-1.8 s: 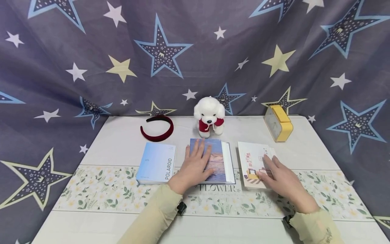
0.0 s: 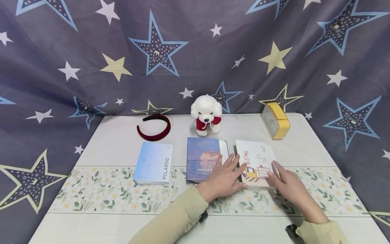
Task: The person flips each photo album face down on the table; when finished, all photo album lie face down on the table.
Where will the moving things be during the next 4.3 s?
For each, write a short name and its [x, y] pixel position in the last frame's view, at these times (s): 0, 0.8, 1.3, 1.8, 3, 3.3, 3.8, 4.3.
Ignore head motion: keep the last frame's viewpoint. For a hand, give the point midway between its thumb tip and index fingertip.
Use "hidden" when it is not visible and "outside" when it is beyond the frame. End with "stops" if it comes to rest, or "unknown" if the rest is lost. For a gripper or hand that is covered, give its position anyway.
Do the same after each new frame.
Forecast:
white photo album with illustrated cover: [257, 163] [257, 164] [257, 163] [257, 163] [251, 158] [246, 159] [244, 159] [248, 159]
left hand: [243, 173] [240, 174] [238, 175] [240, 175] [244, 162] [241, 158] [240, 157] [237, 158]
right hand: [266, 166] [280, 161] [279, 161] [280, 161] [261, 157] [251, 161] [244, 168] [249, 167]

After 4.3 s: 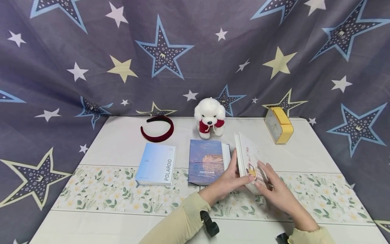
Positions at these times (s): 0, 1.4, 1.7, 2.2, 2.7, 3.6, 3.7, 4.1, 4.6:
white photo album with illustrated cover: [251, 163] [263, 165] [263, 165] [261, 165] [261, 164] stops
left hand: [240, 160] [246, 167] [245, 170] [244, 172] [246, 172] [245, 175] stops
right hand: [251, 170] [268, 172] [269, 172] [267, 172] [268, 171] [267, 172] stops

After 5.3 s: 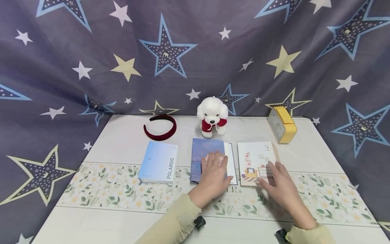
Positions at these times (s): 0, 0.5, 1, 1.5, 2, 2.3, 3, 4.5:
purple photo album with seascape cover: [213, 161] [213, 161] [213, 161] [213, 161] [211, 161] [211, 160] [211, 158] [206, 154]
left hand: [226, 166] [215, 167] unknown
right hand: [259, 170] [239, 166] [225, 164] [222, 162] [229, 160] [230, 160] [232, 156] [210, 162]

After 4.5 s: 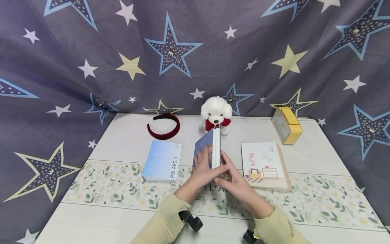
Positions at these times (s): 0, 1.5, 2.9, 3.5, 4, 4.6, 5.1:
purple photo album with seascape cover: [210, 153] [209, 155] [213, 157] [213, 158] stops
left hand: [211, 153] [201, 152] [200, 157] [201, 161] [201, 164] [202, 169] [201, 169]

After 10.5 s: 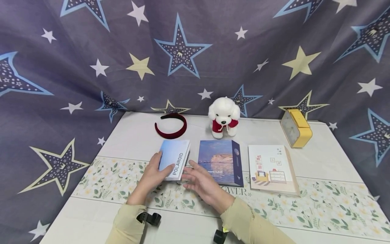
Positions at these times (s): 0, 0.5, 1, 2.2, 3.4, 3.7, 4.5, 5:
left hand: [163, 157] [170, 154] [174, 154] [166, 152] [158, 154] [162, 159] [165, 162] [165, 165]
right hand: [184, 164] [183, 161] [177, 163] [179, 169] [179, 169] [180, 168] [178, 168] [178, 170]

